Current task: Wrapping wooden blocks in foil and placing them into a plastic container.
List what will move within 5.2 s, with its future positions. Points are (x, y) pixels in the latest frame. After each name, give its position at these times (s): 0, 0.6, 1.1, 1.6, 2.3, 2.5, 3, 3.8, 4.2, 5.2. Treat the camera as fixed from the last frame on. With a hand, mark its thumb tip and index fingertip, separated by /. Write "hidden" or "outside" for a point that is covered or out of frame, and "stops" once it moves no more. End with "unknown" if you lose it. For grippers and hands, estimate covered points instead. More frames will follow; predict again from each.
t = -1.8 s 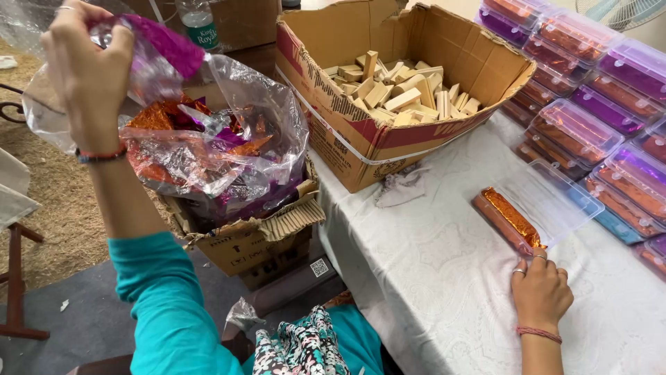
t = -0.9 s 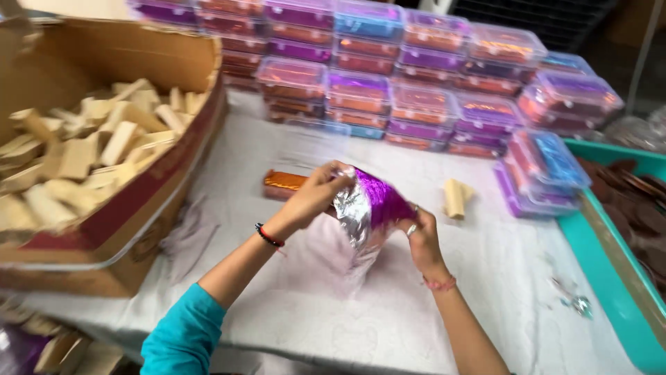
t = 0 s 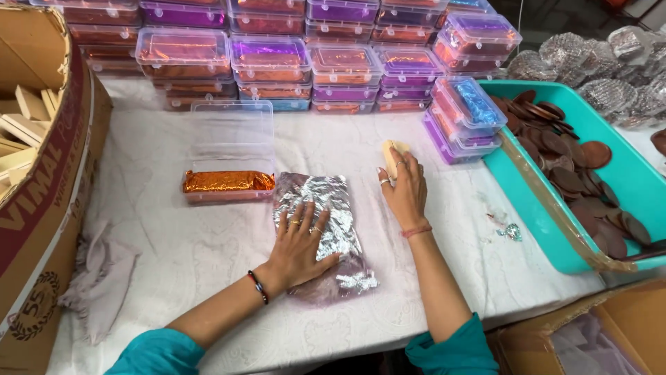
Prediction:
purple and silver foil sheet: (325, 237) (322, 246) (306, 255) (306, 255) (306, 255) (307, 253) (300, 254) (311, 249) (304, 254) (306, 239)
small bundle of pale wooden blocks: (394, 156) (401, 148) (303, 208) (307, 215) (309, 218) (310, 218) (308, 212) (298, 215) (293, 216) hidden
left hand: (340, 252)/(322, 207) (341, 267)/(336, 224) (301, 218)/(277, 174) (295, 224)/(294, 202) (294, 231)/(299, 208) (296, 230)/(300, 209) (293, 226)/(294, 206) (297, 227)/(299, 203) (262, 251)/(281, 234) (293, 210)/(307, 195)
right hand: (384, 171)/(397, 151) (390, 156)/(410, 147) (322, 221)/(303, 204) (317, 226)/(306, 210) (327, 203)/(326, 190) (329, 197)/(336, 183) (326, 211)/(328, 201) (322, 221)/(310, 214) (325, 217)/(310, 209) (335, 248)/(314, 208)

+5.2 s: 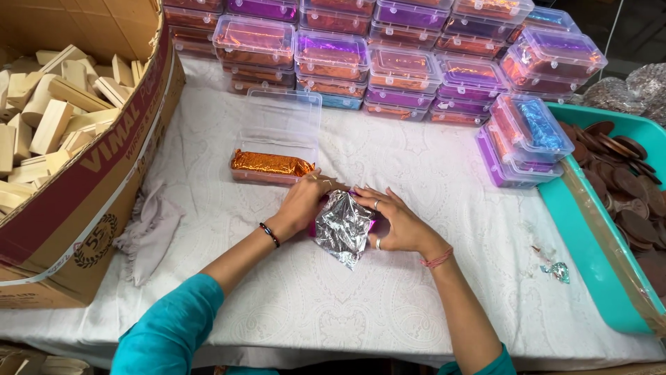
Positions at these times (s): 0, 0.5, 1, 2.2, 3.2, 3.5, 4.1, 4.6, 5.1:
purple and silver foil sheet: (343, 224) (354, 216) (374, 204) (357, 204) (361, 208) (363, 201) (361, 199) (362, 202) (360, 207)
left hand: (332, 198)/(348, 186) (333, 204)/(349, 193) (339, 199)/(348, 187) (336, 190)/(344, 192) (339, 196)/(349, 190) (345, 201)/(349, 194) (342, 198)/(345, 191) (345, 194)/(346, 189) (344, 199)/(348, 200)
right hand: (366, 243)/(352, 200) (357, 213)/(360, 197) (385, 195)/(383, 191) (379, 192)/(369, 196) (378, 201)/(372, 201) (376, 199)/(371, 199) (374, 197)/(372, 195) (376, 199)/(376, 201) (378, 202)/(373, 200)

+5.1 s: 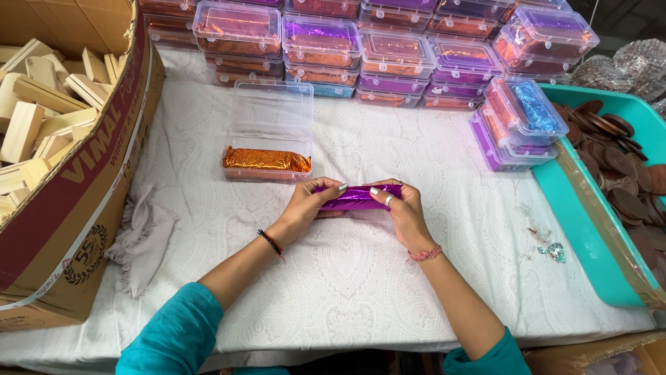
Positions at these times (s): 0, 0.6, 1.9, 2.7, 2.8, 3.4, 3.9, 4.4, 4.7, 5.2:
purple and silver foil sheet: (357, 198) (354, 186) (363, 209) (276, 140) (275, 141) (261, 146) (261, 146) (268, 144) (296, 129) (563, 90)
clear plastic container with hinged lid: (267, 155) (267, 155) (267, 155) (267, 155) (267, 155) (262, 157) (261, 158) (263, 157) (296, 143) (550, 96)
left hand: (340, 190)/(343, 191) (329, 180)/(333, 187) (345, 207)/(348, 202) (222, 133)/(228, 125) (191, 127)/(193, 121) (220, 129)/(211, 111) (231, 138)/(229, 127) (240, 136)/(239, 125) (219, 116)/(230, 118) (221, 116)/(231, 122)
right hand: (375, 192)/(370, 190) (392, 186)/(392, 184) (366, 229)/(363, 200) (289, 145)/(284, 129) (285, 148)/(282, 134) (277, 112)/(282, 97) (284, 146)/(287, 153) (281, 191)/(280, 154) (321, 167)/(318, 145) (520, 121)/(540, 98)

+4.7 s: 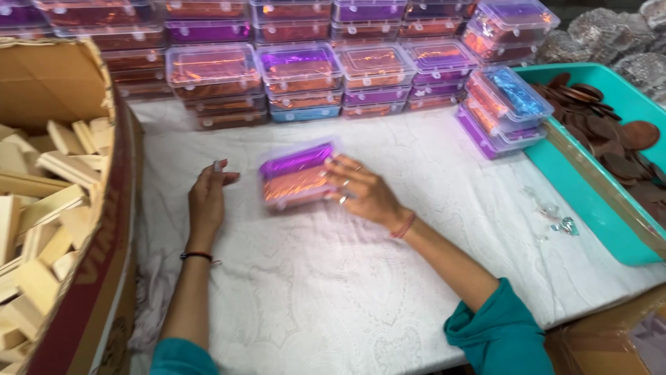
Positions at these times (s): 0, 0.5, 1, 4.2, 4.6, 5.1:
purple and silver foil sheet: (297, 161) (541, 75) hidden hidden hidden hidden
clear plastic container with hinged lid: (300, 175) (529, 82) (484, 96) hidden hidden hidden
pair of pale wooden blocks: hidden hidden hidden outside (193, 272) (181, 247)
grooved wooden block: hidden hidden hidden outside (262, 241) (238, 226)
left hand: (217, 165)/(227, 162) (220, 165)/(229, 167) (183, 163)/(192, 150) outside (241, 266)/(245, 225) outside
right hand: (330, 195)/(324, 175) (507, 110)/(522, 87) (442, 137)/(461, 109) (318, 274)/(316, 269) (327, 250)/(320, 247) unknown

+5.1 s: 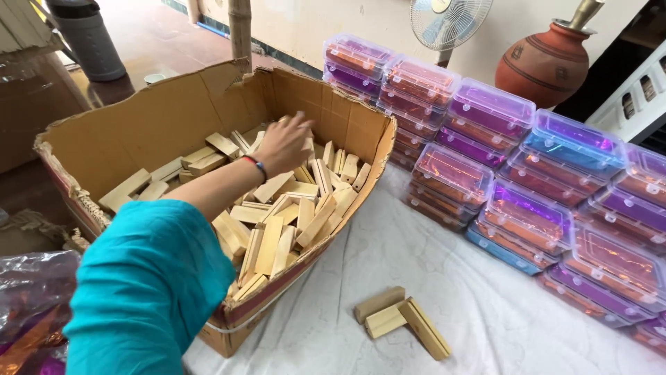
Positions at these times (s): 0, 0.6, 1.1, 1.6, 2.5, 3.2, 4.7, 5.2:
grooved wooden block: (425, 328) (425, 328) (425, 328) (425, 328) (451, 312) (456, 333) (447, 339) (465, 344)
yellowish wooden block: hidden hidden (287, 144) (499, 242) (414, 287) stops
pale lilac cloth rag: outside (433, 374) (427, 372) outside outside (478, 316) (472, 335) (494, 347)
left hand: (309, 150)/(306, 122) (294, 163)/(304, 151) (289, 179)/(298, 156) (469, 254)/(478, 235) (448, 299)/(458, 306) (439, 290)/(472, 319) (445, 293)/(472, 325) (470, 333)/(484, 344)

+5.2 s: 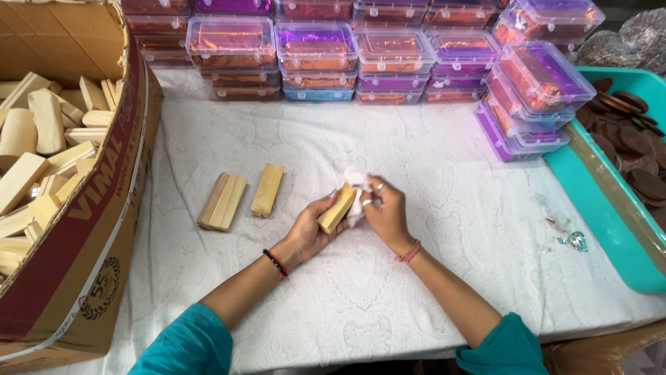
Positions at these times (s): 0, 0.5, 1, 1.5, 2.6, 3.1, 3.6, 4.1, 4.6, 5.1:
grooved wooden block: (337, 207) (325, 214) (337, 188) (328, 208) (332, 213) (324, 183) (329, 211) (330, 187) (347, 214) (335, 209)
pale lilac cloth rag: (358, 193) (329, 193) (310, 212) (341, 188) (339, 191) (304, 223) (341, 189) (321, 201) (356, 183) (344, 173)
left hand: (334, 196)/(350, 196) (322, 197)/(335, 182) (314, 195)/(335, 195) (321, 193)/(336, 186) (325, 196)/(344, 205) (311, 183)/(325, 190) (326, 193)/(342, 206) (319, 193)/(337, 197) (341, 206)/(353, 207) (328, 195)/(343, 215)
right hand: (361, 196)/(355, 187) (347, 205)/(333, 181) (319, 231)/(309, 218) (354, 196)/(354, 171) (353, 196)/(343, 182) (320, 234)/(303, 215) (357, 192)/(349, 175) (336, 210)/(324, 196) (364, 184)/(354, 177) (352, 195)/(344, 170)

